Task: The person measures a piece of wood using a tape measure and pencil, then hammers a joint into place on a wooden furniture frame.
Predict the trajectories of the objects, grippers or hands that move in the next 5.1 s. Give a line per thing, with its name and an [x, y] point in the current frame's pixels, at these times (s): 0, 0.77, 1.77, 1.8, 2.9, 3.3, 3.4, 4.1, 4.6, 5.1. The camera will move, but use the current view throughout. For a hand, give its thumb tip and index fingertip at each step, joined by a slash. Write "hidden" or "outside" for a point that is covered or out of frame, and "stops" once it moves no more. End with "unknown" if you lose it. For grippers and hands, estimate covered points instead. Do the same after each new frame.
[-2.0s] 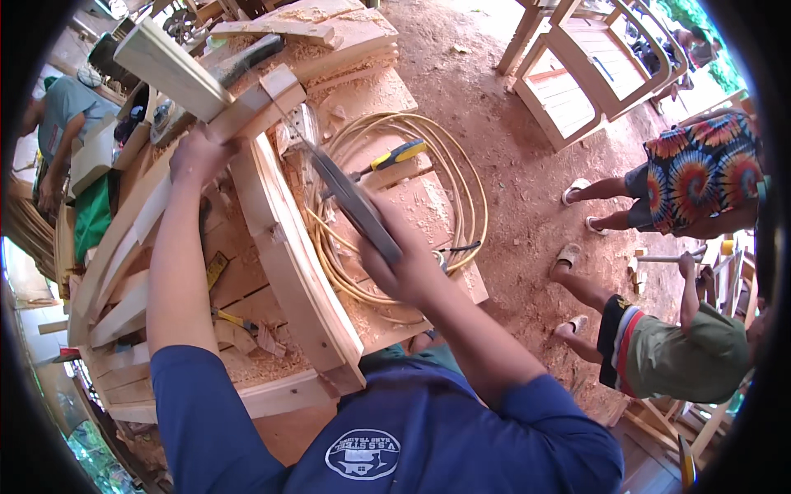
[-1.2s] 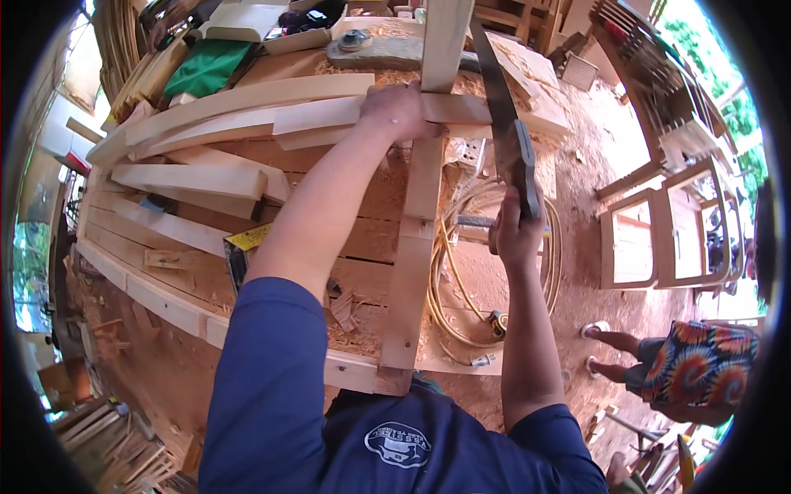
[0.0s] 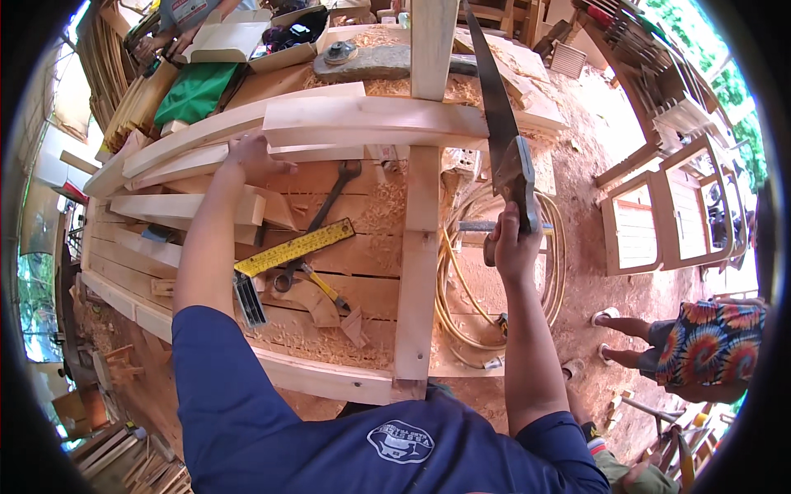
hand saw with dark handle: [506, 138] [511, 132] [496, 123] [496, 123] [513, 119] [514, 306] [516, 266] [509, 272] [510, 160] [504, 167]
left hand: [286, 173]/[280, 130] [258, 180]/[265, 136] [430, 142]/[394, 80] [430, 142]/[394, 80] [423, 134]/[391, 81] [421, 137]/[389, 87] [421, 141]/[388, 90] [418, 140]/[387, 93] [421, 132]/[389, 86] [422, 139]/[392, 93]
right hand: [509, 207]/[515, 185] [520, 195]/[517, 192] [502, 196]/[516, 170] [501, 194]/[514, 168] [505, 200]/[514, 177] [514, 397]/[540, 361] [509, 345]/[535, 306] [503, 344]/[529, 303] [503, 235]/[517, 206] [498, 241]/[513, 211]

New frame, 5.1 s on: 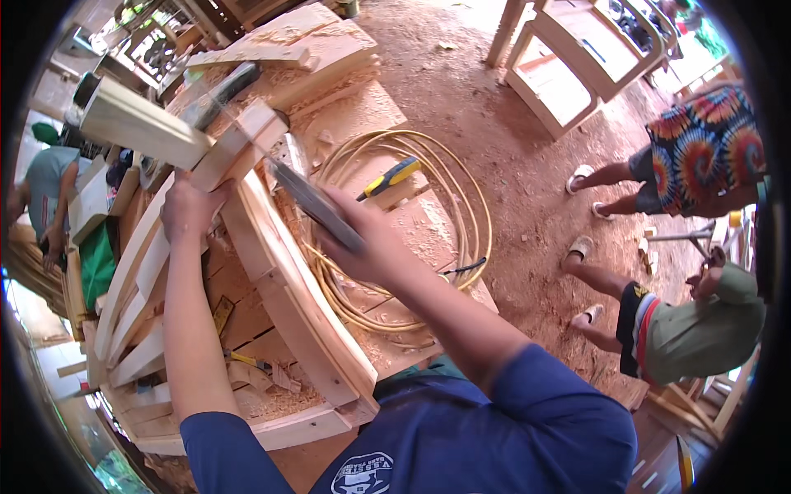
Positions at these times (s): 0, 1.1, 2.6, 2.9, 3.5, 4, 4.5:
hand saw with dark handle: [274, 165] [380, 278] [396, 293] [250, 125] [360, 254] [366, 266] [241, 114]
right hand: [322, 237]/[319, 196] [433, 352]/[431, 304] [445, 369]/[446, 320] [291, 198]/[294, 164] [403, 324]/[398, 272] [415, 342]/[412, 291] [267, 169]/[279, 156]

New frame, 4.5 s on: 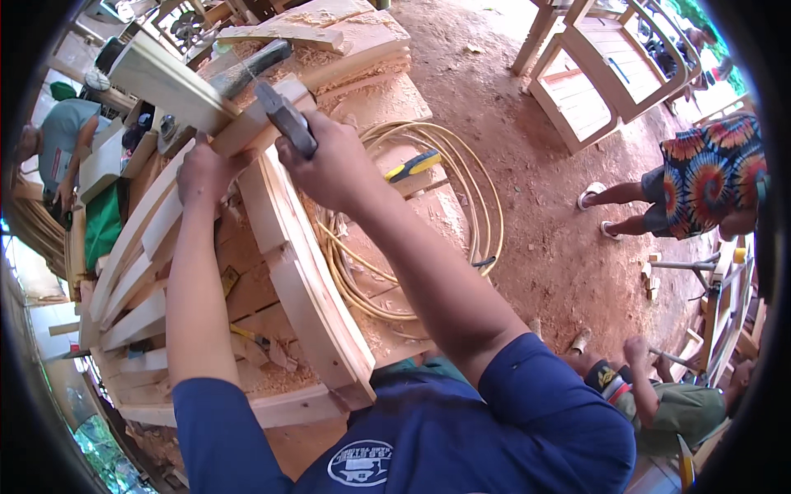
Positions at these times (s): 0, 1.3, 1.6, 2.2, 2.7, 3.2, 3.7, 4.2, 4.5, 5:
hand saw with dark handle: [265, 94] [345, 216] [277, 114] [260, 104] [397, 276] [295, 145] [289, 128] [259, 122] [268, 130] [340, 235]
short curved wooden piece: [215, 151] [215, 160] [215, 148] [211, 154] [213, 158] [214, 151] [218, 152] [205, 172] [224, 152] [203, 166]
left hand: [248, 156]/[208, 136] [247, 161]/[206, 142] [248, 155]/[208, 138] [246, 161]/[206, 143] [246, 162]/[204, 149] [245, 158]/[204, 144] [253, 159]/[210, 146] [241, 169]/[204, 149] [247, 165]/[221, 161] [238, 162]/[206, 150]
right hand: [286, 150]/[299, 139] [386, 285]/[388, 235] [312, 196]/[320, 173] [296, 180]/[306, 159] [446, 368]/[448, 316] [335, 223]/[336, 183] [332, 207]/[330, 170] [290, 181]/[294, 147] [281, 180]/[284, 152] [387, 334]/[394, 279]

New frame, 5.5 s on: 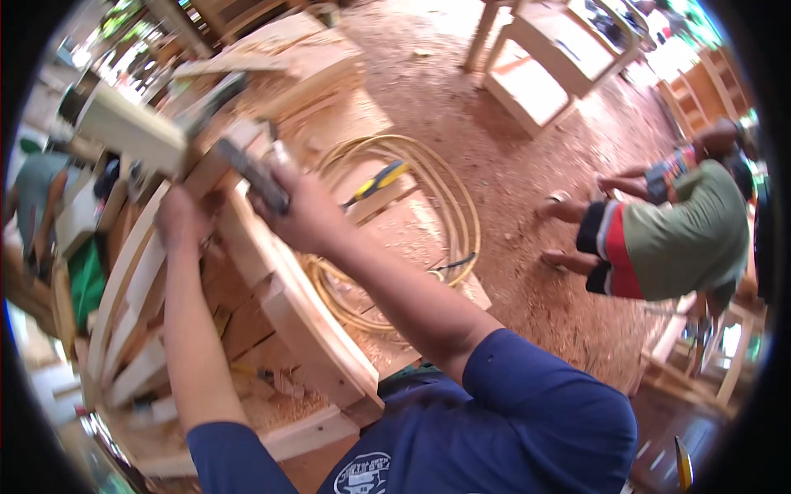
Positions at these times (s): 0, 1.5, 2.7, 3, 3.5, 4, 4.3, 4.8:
hand saw with dark handle: [226, 148] [243, 163] [189, 170] [216, 149] [227, 154] [214, 158] [228, 149] [224, 141]
short curved wooden piece: [192, 195] [192, 193] [162, 219] [180, 203] [185, 202] [178, 210] [180, 203] [181, 201]
left hand: [220, 195]/[191, 195] [218, 199]/[186, 195] [202, 197]/[174, 202] [207, 190]/[170, 178] [220, 189]/[178, 175] [207, 196]/[174, 175] [193, 202]/[173, 184] [206, 188]/[184, 175]
right hand: [264, 207]/[266, 182] [287, 232]/[282, 191] [243, 207]/[246, 188] [243, 204]/[248, 188] [251, 203]/[255, 178] [253, 214]/[254, 179] [257, 229]/[255, 184] [251, 211]/[257, 179]

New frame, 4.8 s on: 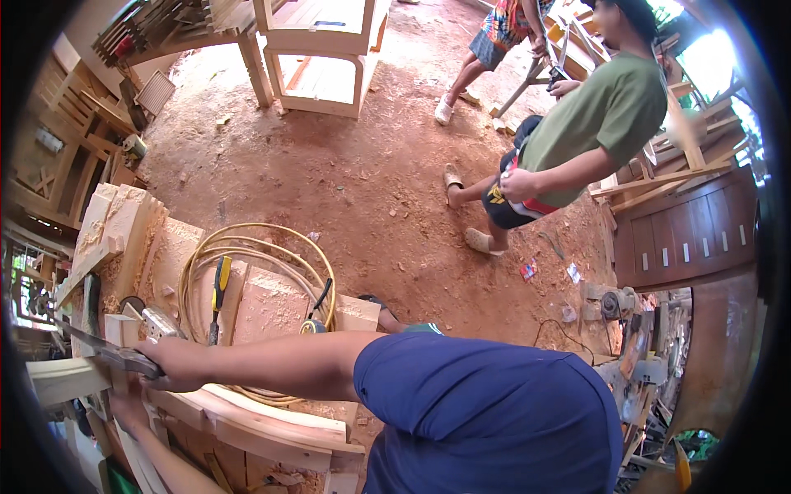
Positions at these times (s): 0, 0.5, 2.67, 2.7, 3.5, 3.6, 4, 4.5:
hand saw with dark handle: [105, 347] [273, 381] [221, 376] [249, 378] [241, 374] [276, 376] [99, 352] [245, 378]
left hand: [132, 376]/[114, 377] [138, 373]/[123, 387] [134, 388]/[121, 402] stops
right hand: [155, 380]/[143, 354] [347, 411]/[307, 376] [271, 397]/[235, 369] [310, 399]/[271, 369] [315, 397]/[275, 367] [356, 400]/[312, 368] [146, 380]/[146, 363] [314, 403]/[274, 372]

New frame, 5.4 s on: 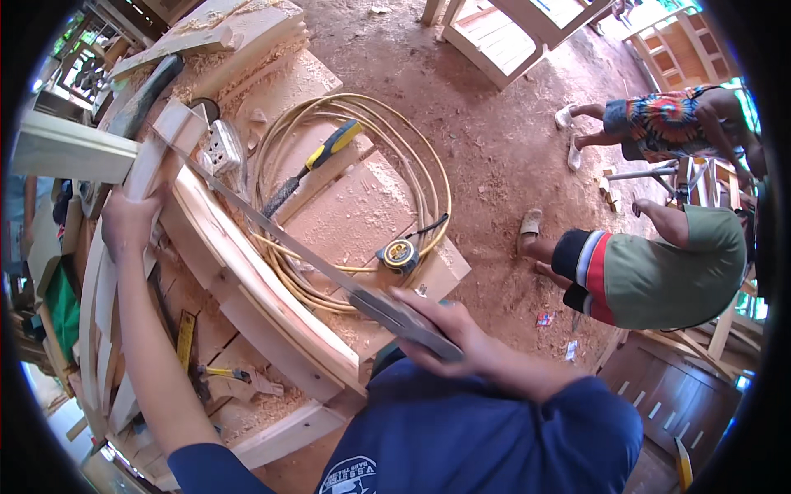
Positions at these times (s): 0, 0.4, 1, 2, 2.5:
hand saw with dark handle: [328, 272] [149, 118] [236, 192] [144, 134] [324, 256]
right hand: [396, 341]/[384, 280] [191, 191]/[198, 165] [297, 268]/[280, 218] [191, 186]/[195, 163] [388, 328]/[371, 273]

